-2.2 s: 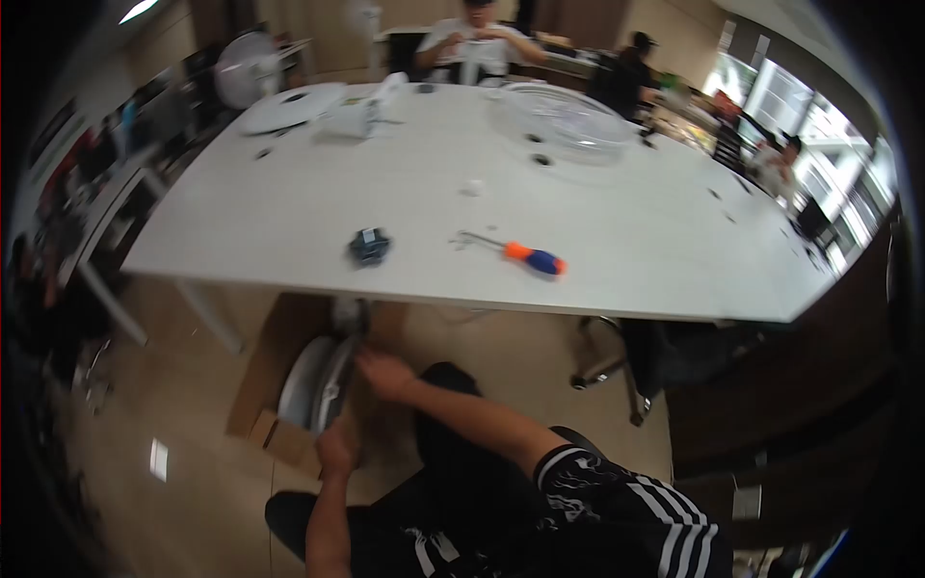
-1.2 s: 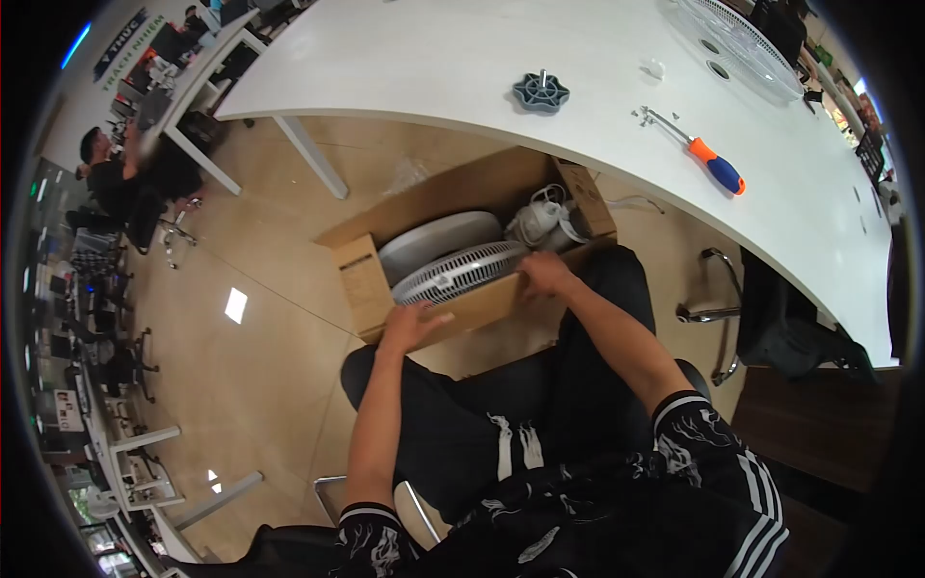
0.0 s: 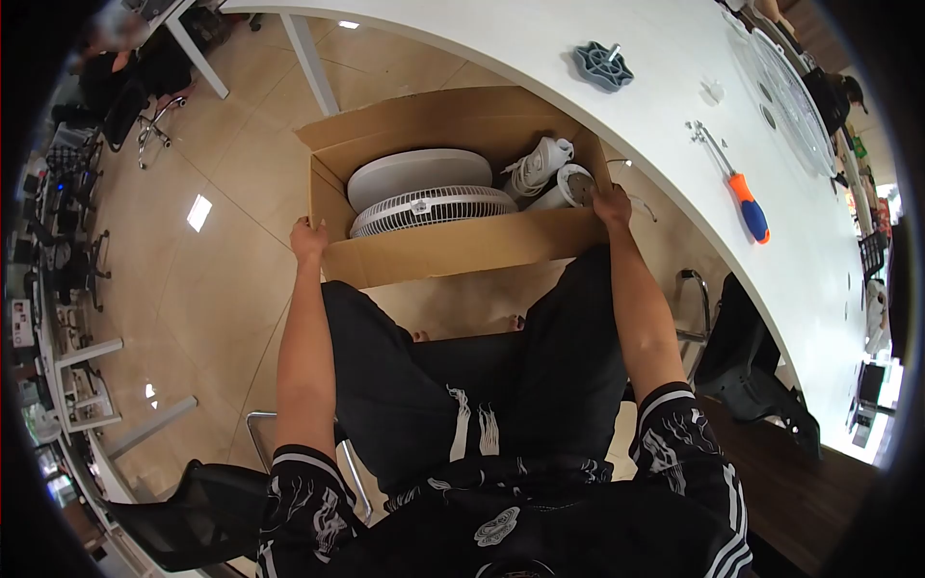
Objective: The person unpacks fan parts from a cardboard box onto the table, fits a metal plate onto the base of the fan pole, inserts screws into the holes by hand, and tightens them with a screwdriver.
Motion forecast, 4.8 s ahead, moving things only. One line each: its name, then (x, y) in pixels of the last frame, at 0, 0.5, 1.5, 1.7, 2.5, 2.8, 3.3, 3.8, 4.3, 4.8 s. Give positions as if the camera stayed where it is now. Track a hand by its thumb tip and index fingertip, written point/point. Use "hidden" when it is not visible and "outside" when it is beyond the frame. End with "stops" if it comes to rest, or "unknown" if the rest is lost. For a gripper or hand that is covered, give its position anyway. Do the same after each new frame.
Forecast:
brown cardboard box: (455, 188) (444, 186) (336, 226) (332, 227) (319, 221) stops
white fan pole: (564, 192) (564, 192) (564, 192) (564, 192) (564, 192) (416, 186) (411, 188) (407, 190) (407, 182) (418, 163)
round metal plate: (580, 186) (580, 186) (580, 186) (580, 186) (580, 186) (434, 166) (426, 169) (420, 174) (415, 167) (420, 138)
left hand: (323, 221)/(312, 219) (308, 237)/(306, 230) (238, 330)/(224, 323) (250, 267)/(223, 244) (268, 240)/(249, 219) (288, 330)/(271, 299) (365, 326)/(346, 300) (353, 326)/(342, 311) stops
right hand: (594, 185)/(610, 187) (589, 179)/(592, 184) (443, 166)/(452, 157) (442, 169)/(455, 147) (405, 203)/(419, 173) (411, 197)/(417, 159) (414, 202)/(415, 154) (408, 209)/(409, 154) (402, 200)/(407, 147) (403, 177)/(408, 113)

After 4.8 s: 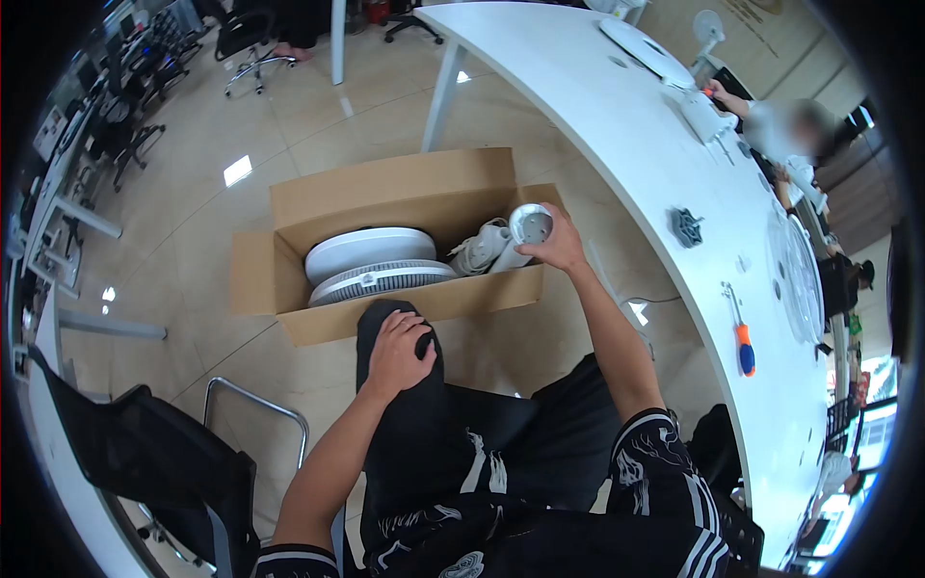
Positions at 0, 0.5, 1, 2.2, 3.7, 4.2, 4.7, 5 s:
white fan pole: (519, 243) (570, 246) (590, 308) (589, 334) (603, 240) (648, 151) (648, 127) (646, 128)
round metal plate: (533, 225) (615, 226) (636, 335) (586, 443) stops
left hand: (429, 345)/(427, 332) (431, 348)/(427, 334) (432, 351)/(429, 337) (551, 354)/(571, 360) (626, 282)/(612, 250) (655, 185)/(642, 139) (636, 146)/(632, 111) (635, 142)/(631, 112)
right hand: (521, 249)/(543, 204) (591, 257)/(630, 199) (610, 370)/(666, 301) (589, 409)/(649, 378) (618, 422)/(649, 391) (623, 420)/(645, 394) (629, 421)/(646, 394) (644, 423)/(646, 394)

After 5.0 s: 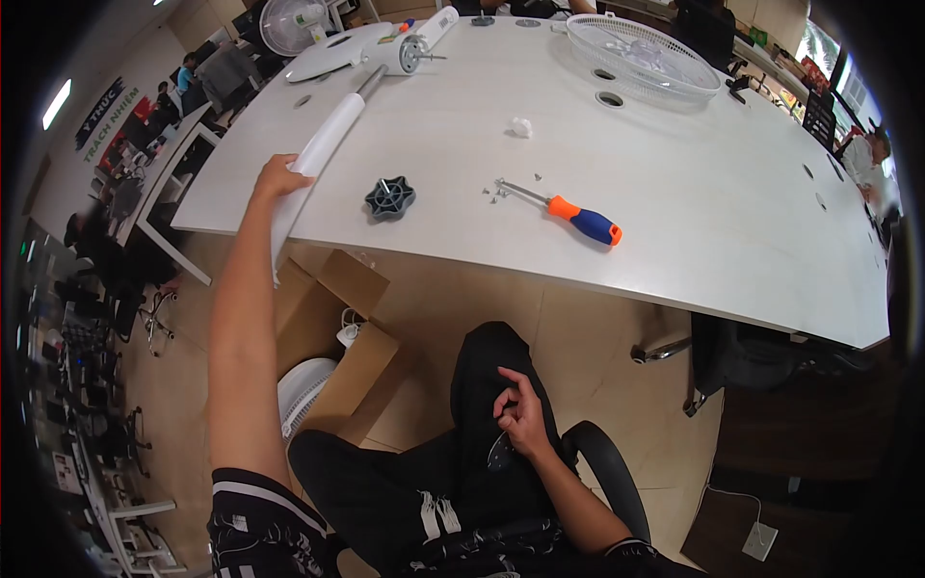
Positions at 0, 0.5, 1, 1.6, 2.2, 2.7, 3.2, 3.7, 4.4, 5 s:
white fan pole: (314, 156) (306, 162) (299, 179) stops
round metal plate: (499, 452) (499, 452) (460, 385) (394, 340) (333, 191) (340, 183) stops
white fan motor unit with cord: (348, 334) (348, 334) (348, 334) (348, 334) (348, 334) (348, 334) (360, 342) (364, 332) (278, 327) (332, 418)
left hand: (310, 183)/(296, 159) (312, 178)/(294, 152) (419, 416)/(419, 401) (358, 352)/(362, 351) (322, 196)/(325, 208) (305, 371)/(296, 362) (297, 438)/(280, 439) (294, 438)/(284, 445) (293, 439)/(288, 443) (237, 487)/(246, 443)
right hand: (492, 419)/(502, 372) (486, 414)/(493, 373) (477, 333)/(461, 352) (441, 306)/(429, 320) (473, 364)/(466, 361) (455, 368)/(456, 364) (334, 350)/(335, 330) (335, 349)/(336, 326) (207, 348)/(212, 324) outside/(204, 550)

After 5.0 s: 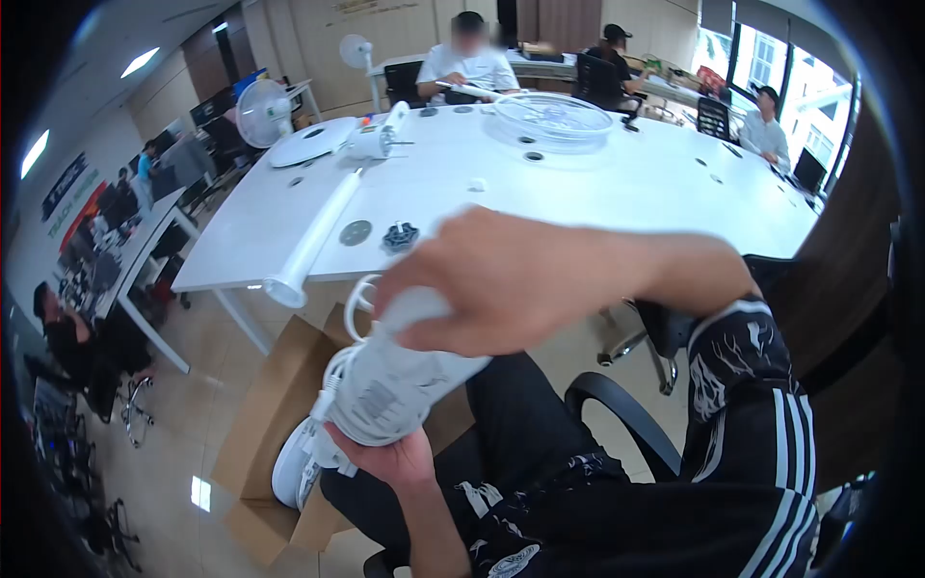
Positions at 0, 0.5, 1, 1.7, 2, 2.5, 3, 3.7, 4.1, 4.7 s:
white fan motor unit with cord: (387, 383) (483, 373) (354, 368) (233, 334) (238, 324) (242, 318) (243, 294) (254, 242) (260, 237) (263, 248)
left hand: (321, 427)/(336, 374) (452, 393)/(453, 350) (313, 375)/(321, 327) (234, 310)/(231, 319) (247, 302)/(236, 308) (255, 303)/(239, 306) (237, 261)/(236, 271) (289, 535)/(267, 514) (331, 565)/(312, 556) (288, 521)/(281, 514)
right hand: (416, 338)/(393, 313) (614, 416)/(617, 355) (491, 447)/(463, 404) (277, 412)/(257, 423) (262, 391)/(243, 402) (242, 390)/(229, 397) (213, 352)/(210, 360) (220, 262)/(228, 274) (235, 252)/(247, 272) (329, 441)/(316, 423)

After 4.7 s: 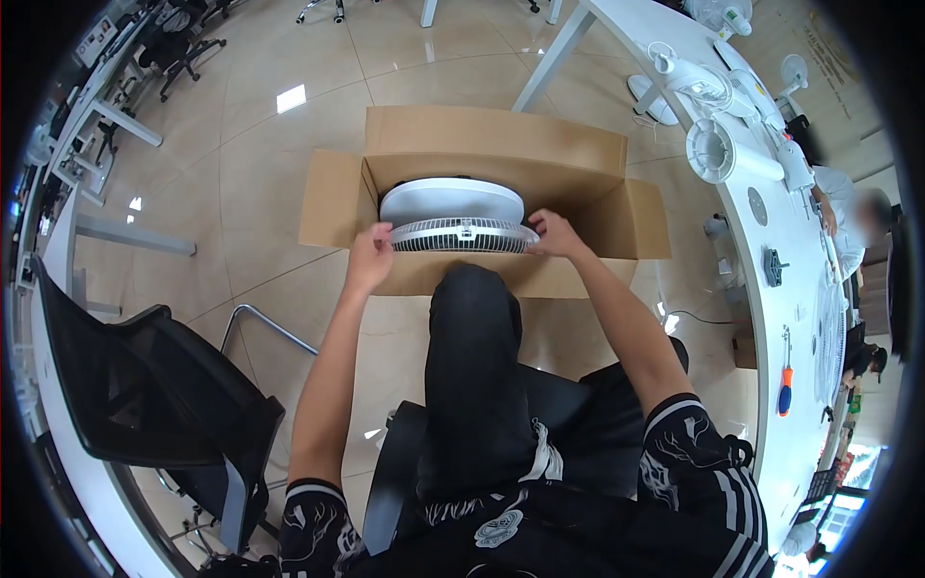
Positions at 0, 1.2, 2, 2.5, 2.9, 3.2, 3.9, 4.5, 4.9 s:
white wire fan grille: (462, 237) (466, 254) (570, 246) (670, 400) (660, 425) (649, 423) (628, 410) (636, 429) (701, 448)
left hand: (388, 243)/(390, 228) (414, 214)/(417, 227) (490, 71)/(479, 104) (821, 336)/(772, 305) (772, 331)/(750, 315) (742, 327)/(724, 314) (597, 272)/(577, 294) (581, 334)/(593, 335) (707, 362)/(702, 345)
right hand: (525, 246)/(533, 218) (531, 231)/(523, 247) (725, 279)/(693, 286) (670, 520)/(637, 527) (648, 524)/(617, 530) (683, 510)/(663, 492) (687, 494)/(687, 468) (692, 500)/(679, 477) (703, 557)/(712, 519)

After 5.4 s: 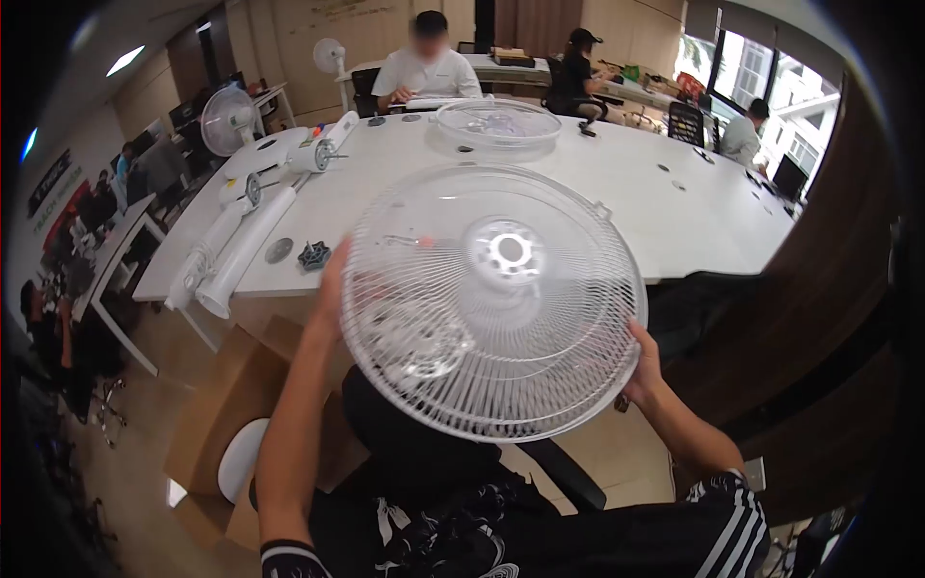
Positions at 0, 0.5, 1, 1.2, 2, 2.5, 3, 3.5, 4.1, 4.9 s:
brown cardboard box: (249, 426) (249, 426) (249, 426) (249, 426) (249, 426) (237, 449) (225, 443) (184, 491) (138, 515) (138, 515)
white wire fan grille: (493, 301) (569, 260) (561, 209) (549, 203) stops
round white fan base with black underside: (246, 458) (246, 458) (246, 458) (246, 458) (271, 465) (291, 472) (281, 448) (207, 407) (173, 448) (170, 383)
left hand: (344, 240)/(378, 247) (468, 173)/(481, 206) (434, 185)/(438, 188) (291, 316)/(295, 302) (258, 502)/(251, 502) (254, 499)/(248, 499) (256, 499)/(250, 501) (223, 547)/(220, 549) (170, 517)/(195, 538) (71, 368)/(77, 364)
right hand: (630, 322)/(603, 318) (673, 294)/(648, 285) (638, 248)/(630, 249) (618, 277)/(615, 280) (244, 444)/(240, 432) (257, 455)/(252, 447) (200, 443)/(196, 434) (102, 375)/(94, 360) unknown

